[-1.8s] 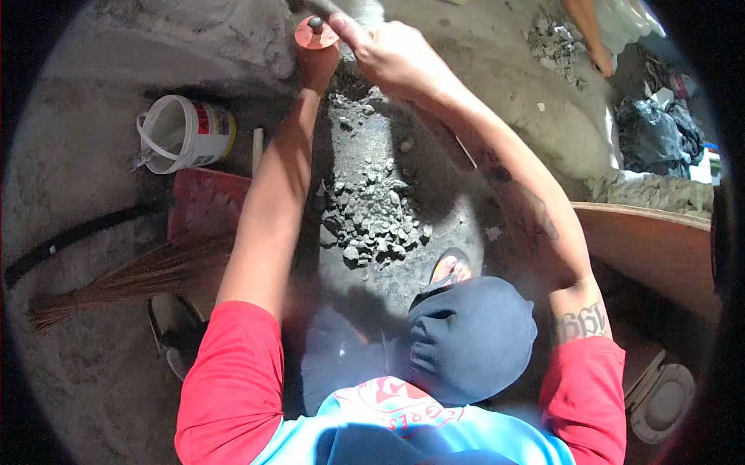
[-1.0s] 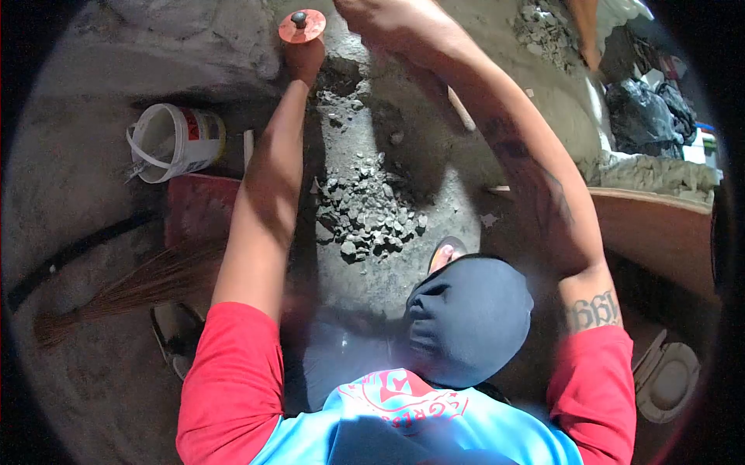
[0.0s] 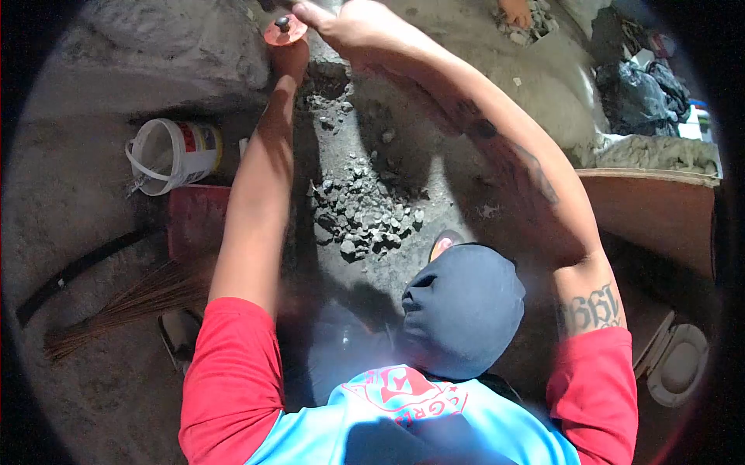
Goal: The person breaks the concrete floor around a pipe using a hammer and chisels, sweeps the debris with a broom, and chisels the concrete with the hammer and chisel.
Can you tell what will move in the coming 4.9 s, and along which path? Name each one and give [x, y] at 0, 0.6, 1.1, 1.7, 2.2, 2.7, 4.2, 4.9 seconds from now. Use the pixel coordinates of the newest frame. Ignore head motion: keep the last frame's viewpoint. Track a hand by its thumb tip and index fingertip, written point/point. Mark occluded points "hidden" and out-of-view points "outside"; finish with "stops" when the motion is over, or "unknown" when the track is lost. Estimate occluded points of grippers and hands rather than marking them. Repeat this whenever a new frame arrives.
claw hammer with wooden handle: [343, 35] [418, 58] [448, 70] [441, 60] [438, 60] [445, 85] [337, 34] [368, 22]
chisel with orange hand guard: [285, 35] [351, 80] [348, 79] [357, 96] [376, 106] [357, 87] [327, 48] [303, 39]
left hand: [303, 20]/[299, 17] [369, 70]/[364, 61] [364, 78]/[354, 73] [372, 91]/[362, 84] [392, 100]/[376, 92] [372, 88]/[359, 83] [335, 31]/[326, 37] [315, 27]/[309, 33]
right hand: [301, 12]/[309, 2] [401, 50]/[427, 82] [424, 54]/[457, 84] [424, 50]/[454, 72] [424, 49]/[452, 70] [426, 74]/[451, 97] [330, 24]/[352, 59] [363, 17]/[367, 47]

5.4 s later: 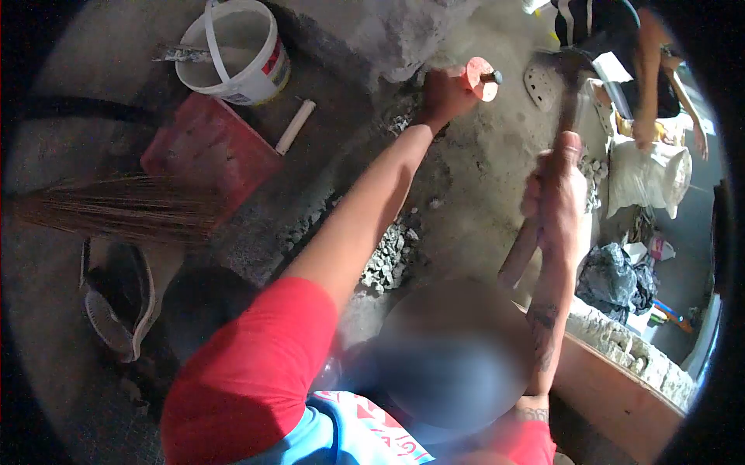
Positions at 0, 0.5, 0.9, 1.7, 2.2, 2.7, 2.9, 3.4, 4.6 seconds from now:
claw hammer with wooden handle: [563, 145] [553, 196] [506, 250] [502, 236] [507, 244] [505, 223] [509, 239] [505, 224] [481, 307]
chisel with orange hand guard: [463, 81] [482, 104] [485, 157] [492, 155] [492, 158] [493, 160] [494, 153] [481, 119] [329, 72]
left hand: [481, 82]/[475, 79] [500, 107]/[496, 95] [486, 151]/[485, 148] [490, 153]/[492, 135] [489, 155]/[490, 136] [492, 159]/[491, 140] [492, 147]/[490, 129] [478, 102]/[471, 90] [344, 54]/[341, 39]
right hand: [572, 134]/[542, 163] [558, 202]/[522, 218] [514, 258]/[477, 254] [515, 241]/[478, 241] [520, 241]/[489, 232] [526, 228]/[492, 232] [521, 240]/[495, 230] [520, 222]/[487, 232] [466, 324]/[465, 334]

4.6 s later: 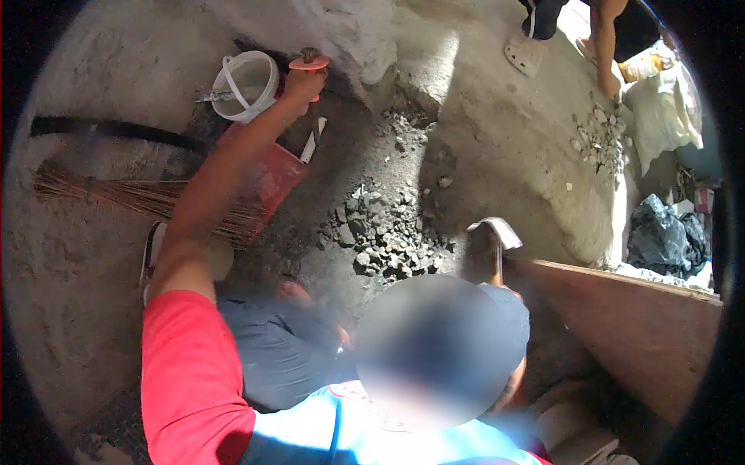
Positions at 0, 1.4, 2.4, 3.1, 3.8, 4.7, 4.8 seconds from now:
claw hammer with wooden handle: [497, 265] [601, 224] [625, 232] [611, 227] [613, 226] [593, 189] [595, 190]
chisel with orange hand guard: [311, 86] [296, 79] stops
short white pipe with a nail: [313, 139] [368, 126] [381, 109] [384, 108] [376, 115] [405, 108] [408, 114]
left hand: [327, 73]/[324, 63] [360, 126]/[349, 124] [389, 113]/[375, 117] [391, 113]/[378, 113] [382, 119]/[371, 121] [410, 107]/[401, 116] [411, 112]/[402, 121]
right hand: [483, 284]/[486, 298] [582, 217]/[559, 215] [600, 229]/[576, 220] [589, 226]/[568, 214] [582, 242]/[563, 232] [556, 206]/[554, 225] [555, 205]/[555, 226]

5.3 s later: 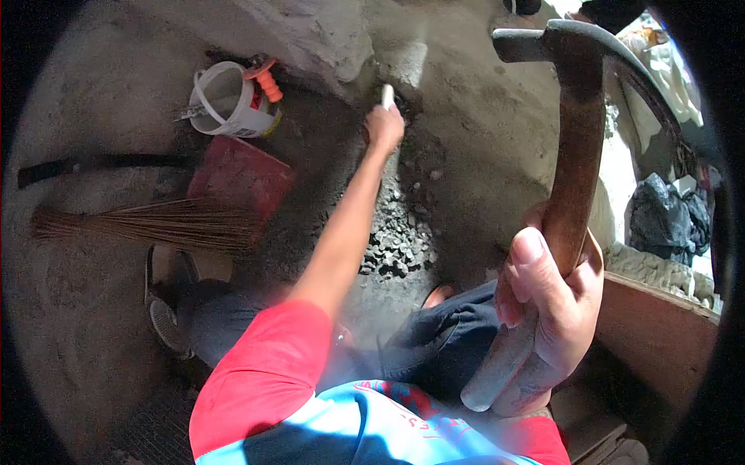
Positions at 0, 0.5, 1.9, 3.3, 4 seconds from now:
claw hammer with wooden handle: [570, 198] [580, 199] [553, 183] [451, 426] outside
short white pipe with a nail: [388, 101] [383, 102] [466, 127] [397, 464] outside
stick broom: [145, 224] [145, 224] [145, 224] [276, 188] [312, 228]
left hand: [397, 103]/[387, 113] [391, 102]/[383, 113] [444, 178]/[419, 125] [231, 253]/[231, 244] [255, 315]/[253, 232]
right hand: [524, 229]/[531, 247] [530, 221]/[542, 243] [521, 133]/[516, 108] [401, 438]/[412, 431] outside

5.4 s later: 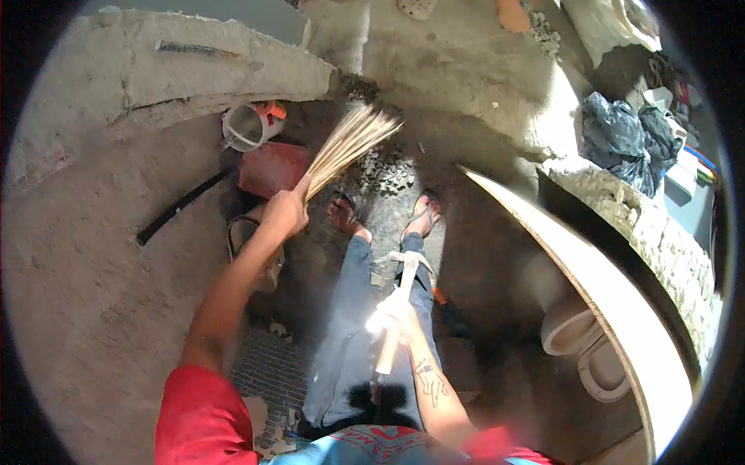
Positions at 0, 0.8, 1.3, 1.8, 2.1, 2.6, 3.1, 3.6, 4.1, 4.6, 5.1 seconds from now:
stick broom: [326, 166] [350, 153] [363, 188] [353, 200] [369, 176] [322, 157] [313, 148] [323, 162] [321, 174] [352, 188] [359, 194]
left hand: [303, 198]/[307, 170] [357, 165]/[351, 159] [359, 210]/[354, 185] [345, 234]/[344, 206] [359, 199]/[362, 177] [323, 181]/[320, 170] [304, 171]/[305, 151] [307, 180]/[310, 156] [317, 199]/[314, 183] [349, 212]/[347, 195] [355, 209]/[355, 192]

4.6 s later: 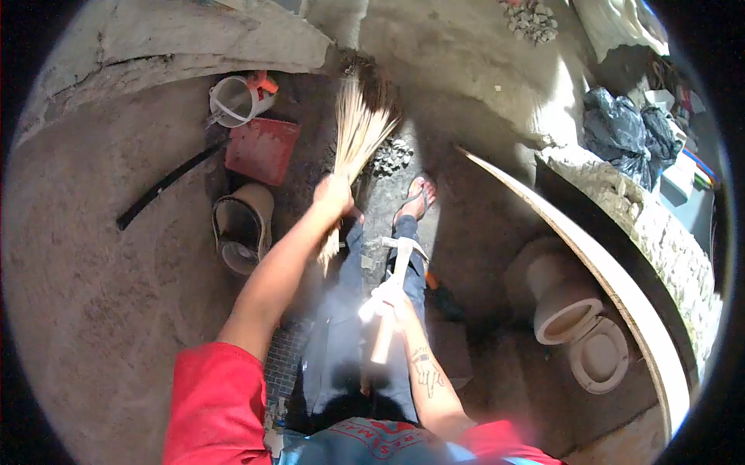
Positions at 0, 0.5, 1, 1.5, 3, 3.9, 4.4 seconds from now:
claw hammer with wooden handle: [395, 291] [394, 290] [393, 290] [391, 289] [365, 159] [399, 183] [404, 162]
short white pipe with a nail: [374, 305] [373, 306] [374, 305] [373, 305] [343, 166] [362, 165] [304, 127]
stick broom: [347, 166] [355, 172] [331, 138] [329, 148] [207, 201] stops
left hand: [343, 191]/[341, 173] [351, 189]/[351, 171] [332, 150]/[331, 136] [321, 162]/[325, 141] [327, 160]/[321, 146] [361, 174]/[354, 166] [325, 136]/[311, 131]
right hand: [381, 290]/[380, 288] [382, 288]/[381, 286] [382, 288]/[381, 285] [382, 288]/[381, 284] [349, 154]/[354, 152] [387, 169]/[389, 175] [399, 131]/[401, 140]

